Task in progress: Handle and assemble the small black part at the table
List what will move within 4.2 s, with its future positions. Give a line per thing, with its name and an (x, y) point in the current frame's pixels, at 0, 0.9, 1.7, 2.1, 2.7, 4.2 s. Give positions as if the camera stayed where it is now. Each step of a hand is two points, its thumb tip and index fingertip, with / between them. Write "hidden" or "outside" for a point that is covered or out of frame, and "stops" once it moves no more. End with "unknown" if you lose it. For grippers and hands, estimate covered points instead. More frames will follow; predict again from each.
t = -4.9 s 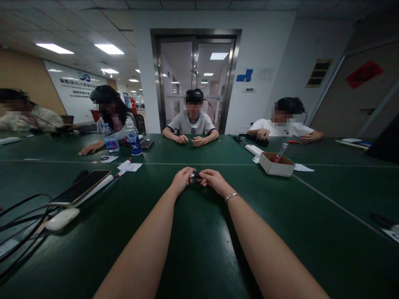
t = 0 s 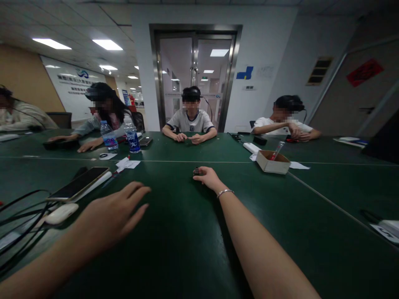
left hand: (154, 198)/(159, 185) (195, 171)/(193, 170) (192, 165)/(191, 172) (192, 165)/(191, 173) (191, 164)/(191, 174) (193, 168)/(192, 170)
right hand: (193, 178)/(194, 173) (200, 172)/(198, 168) (200, 172)/(200, 167) (200, 173)/(199, 167) (200, 173)/(199, 167) (198, 167)/(201, 170)

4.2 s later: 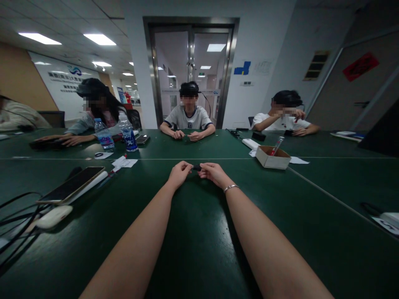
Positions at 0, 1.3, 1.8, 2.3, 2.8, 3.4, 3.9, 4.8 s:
right hand: (198, 164)/(200, 168) (193, 168)/(194, 162) (198, 166)/(199, 167) stops

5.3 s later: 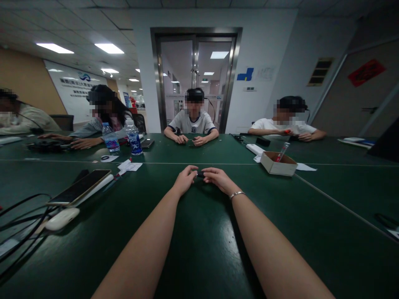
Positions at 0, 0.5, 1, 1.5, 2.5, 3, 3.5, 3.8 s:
right hand: (203, 175)/(202, 171) (203, 175)/(202, 171) (203, 175)/(202, 171) (204, 175)/(202, 171) (204, 175)/(202, 171) (203, 175)/(202, 171) (201, 179)/(200, 173) (195, 181)/(195, 172)

